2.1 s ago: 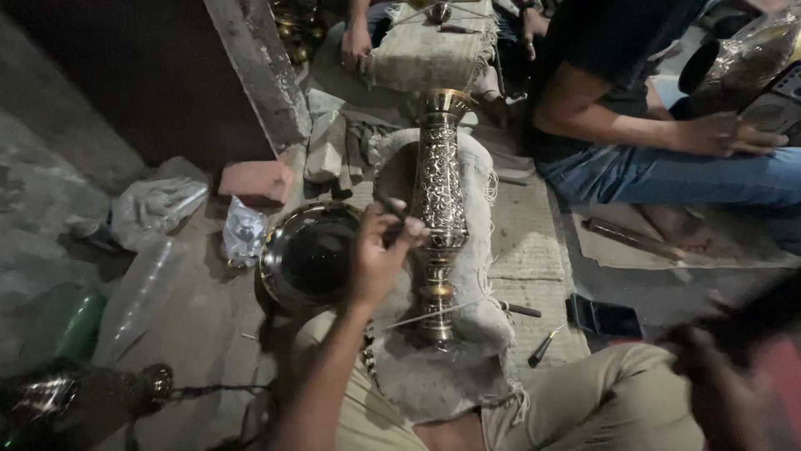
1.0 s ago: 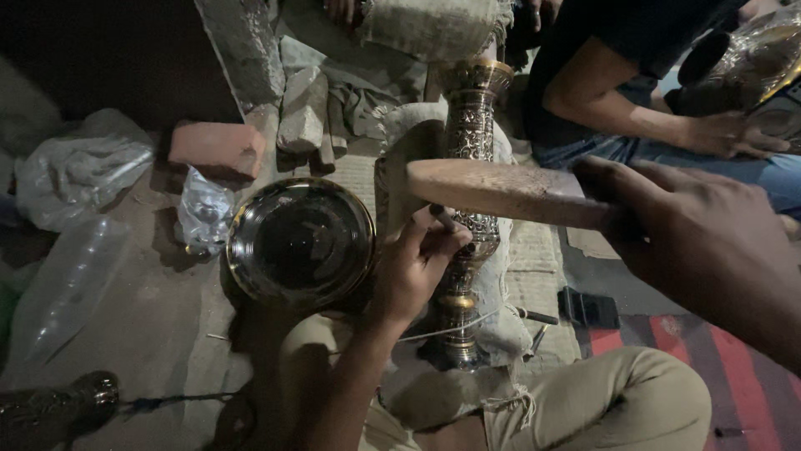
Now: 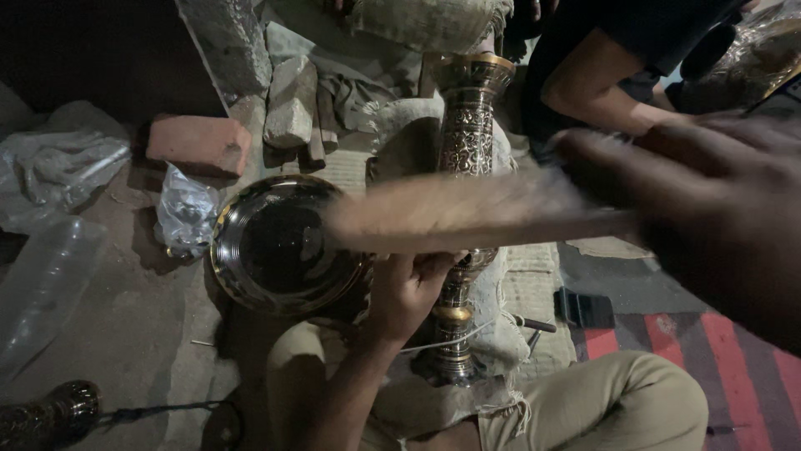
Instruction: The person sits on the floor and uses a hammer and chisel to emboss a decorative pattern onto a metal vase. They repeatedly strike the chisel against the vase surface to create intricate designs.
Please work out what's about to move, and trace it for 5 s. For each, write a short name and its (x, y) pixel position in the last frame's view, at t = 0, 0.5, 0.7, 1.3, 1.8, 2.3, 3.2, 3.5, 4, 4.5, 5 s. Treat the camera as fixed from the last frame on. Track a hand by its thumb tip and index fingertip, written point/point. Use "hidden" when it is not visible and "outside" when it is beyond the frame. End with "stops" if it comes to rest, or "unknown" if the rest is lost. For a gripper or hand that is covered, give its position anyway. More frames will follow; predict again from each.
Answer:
wooden mallet stick: (488, 212) (491, 205) (487, 207) (500, 183) (547, 195) (458, 247) (460, 445) (440, 399) (442, 372) (474, 450) (591, 378)
small dark-handled chisel: hidden hidden hidden (434, 236) (436, 236) (412, 268) (367, 328) (393, 340) (376, 344) (358, 348) (342, 352)
slender engraved metal vase: (466, 163) (466, 163) (466, 163) (466, 163) (466, 163) (466, 163) (464, 217) (467, 198) (460, 177) (455, 207) (456, 214)
left hand: (458, 255)/(438, 245) (457, 252)/(437, 232) (457, 252)/(441, 236) (456, 253)/(441, 238) (459, 257)/(443, 235) (450, 265)/(428, 257) (395, 341)/(373, 320) (403, 349)/(398, 313) (410, 324)/(394, 271) (419, 366)/(411, 318) (347, 362)/(339, 328)
right hand: (612, 226)/(573, 143) (604, 214)/(565, 145) (604, 211)/(568, 146) (601, 212)/(577, 136) (618, 204)/(590, 130) (629, 226)/(566, 163) (500, 426)/(483, 396) (501, 381)/(500, 359) (495, 371)/(494, 336) (529, 418)/(523, 389) (573, 407)/(594, 371)

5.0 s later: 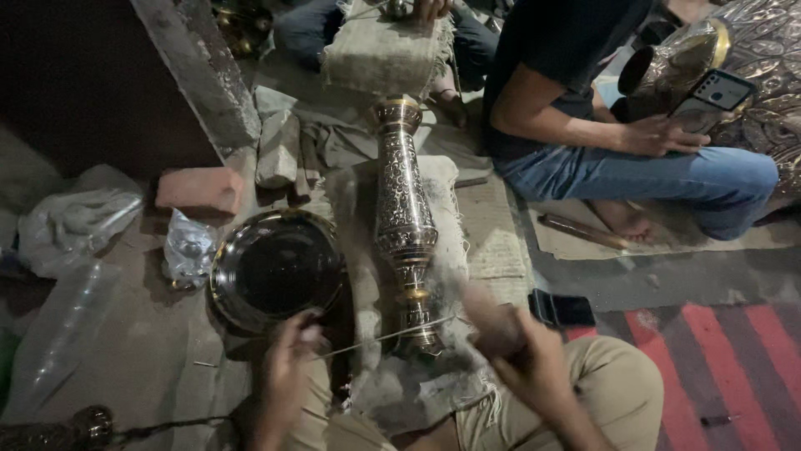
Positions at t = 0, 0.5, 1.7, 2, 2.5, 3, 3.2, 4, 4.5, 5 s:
wooden mallet stick: (493, 326) (564, 289) (675, 350) (660, 309) (518, 213) (493, 177) (477, 168) (453, 187) (436, 189) (426, 199)
small dark-handled chisel: (310, 333) hidden hidden (366, 353) (362, 223) (389, 205) (392, 211) hidden hidden hidden
left hand: (313, 339)/(309, 316) (248, 384)/(235, 363) (568, 394)/(562, 387) (376, 356)/(356, 342) (373, 229)/(358, 204) (406, 216)/(394, 198) (409, 218)/(397, 203) (414, 226)/(398, 208) (410, 232)/(400, 217) (407, 233)/(399, 219)
right hand: (482, 350)/(493, 319) (524, 331)/(538, 314) (600, 389)/(626, 355) (583, 388)/(604, 345) (507, 278)/(514, 240) (503, 229)/(515, 192) (509, 203)/(514, 169) (522, 178)/(502, 131) (527, 192)/(499, 144) (520, 194)/(489, 145)

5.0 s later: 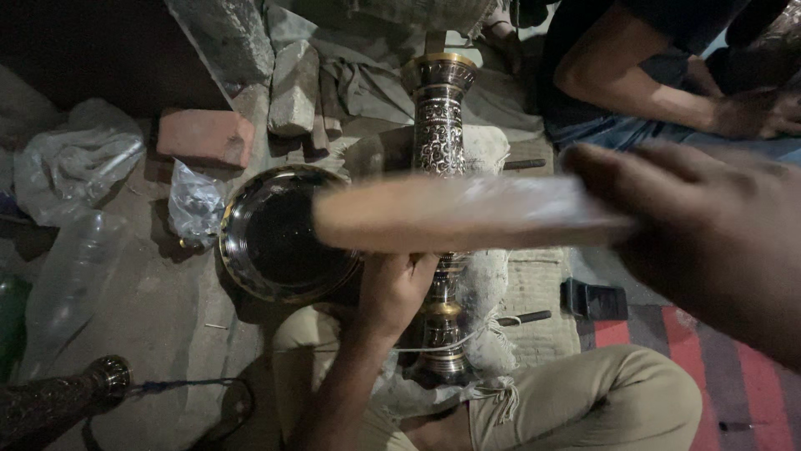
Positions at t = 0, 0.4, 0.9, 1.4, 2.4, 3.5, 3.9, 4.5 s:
wooden mallet stick: (476, 213) (482, 201) (489, 197) (519, 199) (499, 230) (563, 210) (552, 237) (558, 217)
left hand: (444, 245)/(436, 227) (443, 245)/(437, 227) (454, 239)/(446, 212) (456, 237)/(448, 208) (454, 253)/(437, 234) (462, 248)/(456, 220) (458, 247)/(454, 230) (463, 242)/(457, 224)
right hand: (611, 224)/(578, 151) (605, 221)/(574, 155) (609, 206)/(589, 134) (634, 208)/(611, 151) (674, 227)/(633, 160) (665, 245)/(648, 166) (667, 257)/(639, 179) (657, 246)/(637, 174)

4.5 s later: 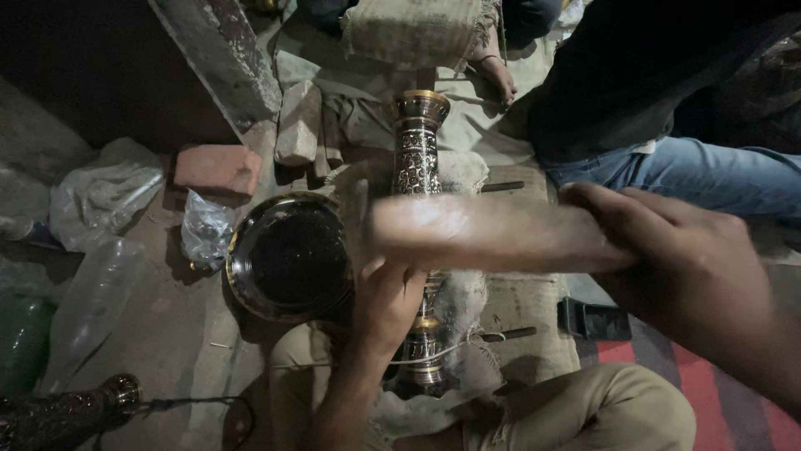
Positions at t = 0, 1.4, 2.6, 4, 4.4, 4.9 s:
wooden mallet stick: (503, 234) (538, 244) (449, 417) (429, 226) (445, 230) (426, 237)
slender engraved metal vase: (418, 185) (418, 185) (414, 228) (381, 195) stops
left hand: (428, 259)/(420, 242) (430, 262)/(421, 234) (381, 318)/(346, 300) (407, 255)/(394, 248) (403, 256)/(391, 250) (401, 257)/(393, 253)
right hand: (591, 259)/(566, 194) (629, 265)/(604, 197) (464, 423)/(425, 398) (561, 214)/(491, 166) (552, 226)/(482, 169) (543, 239)/(487, 169)

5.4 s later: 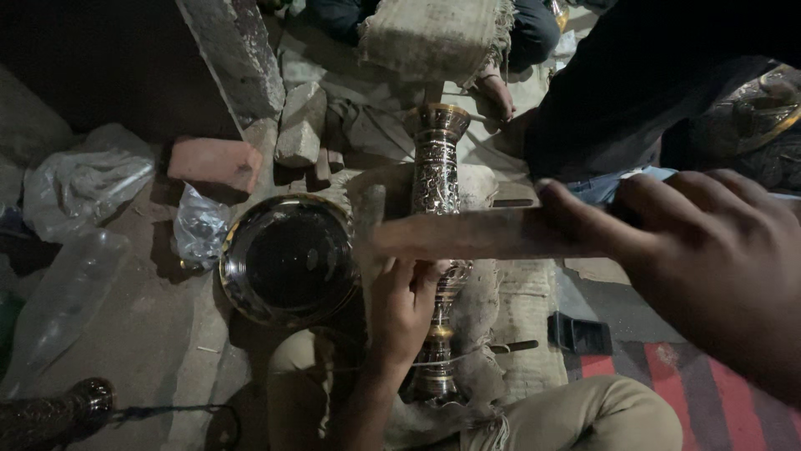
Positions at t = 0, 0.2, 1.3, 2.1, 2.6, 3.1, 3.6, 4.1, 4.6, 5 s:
wooden mallet stick: (513, 234) (513, 233) (572, 221) (553, 249) (530, 251) (572, 263) (563, 237) (558, 250) (575, 274) (597, 285)
small dark-handled chisel: hidden hidden (450, 265) hidden hidden hidden (453, 243) (494, 258) stops
left hand: (440, 264)/(432, 259) (443, 264)/(434, 253) (468, 265)/(455, 252) (448, 273)/(437, 262) (449, 269)/(441, 259) (457, 275)/(460, 270) (468, 261)/(464, 226) (476, 276)/(503, 247) (471, 278)/(500, 251) (467, 278)/(502, 252)
right hand: (609, 243)/(564, 189) (608, 242)/(563, 187) (627, 247)/(589, 189) (630, 259)/(581, 202) (628, 270)/(594, 196) (655, 263)/(601, 216) (578, 319)/(596, 261) (567, 318)/(592, 272) (585, 329)/(620, 280) (588, 335)/(625, 288)

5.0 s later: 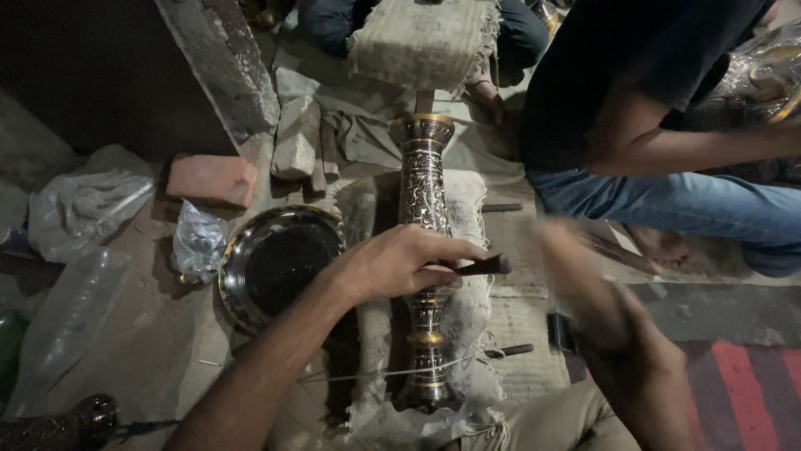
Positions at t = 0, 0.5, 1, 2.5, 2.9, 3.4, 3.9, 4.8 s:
wooden mallet stick: (586, 288) (557, 295) (625, 294) (525, 273) (648, 264) (539, 277) (636, 294) (630, 311)
small dark-handled chisel: (479, 267) (476, 269) (484, 258) (468, 262) (465, 264) stops
left hand: (455, 286)/(488, 259) (454, 287)/(490, 260) (458, 280)/(487, 253) (450, 287)/(475, 256) (445, 288)/(473, 258) (442, 287)/(469, 258) (440, 289)/(469, 260) (436, 284)/(466, 257)
right hand: (579, 338)/(612, 290) (585, 347)/(613, 298) (601, 340)/(635, 302) (546, 331)/(570, 289) (572, 329)/(599, 288) (579, 335)/(606, 281) (575, 336)/(607, 285) (666, 316)/(626, 292)

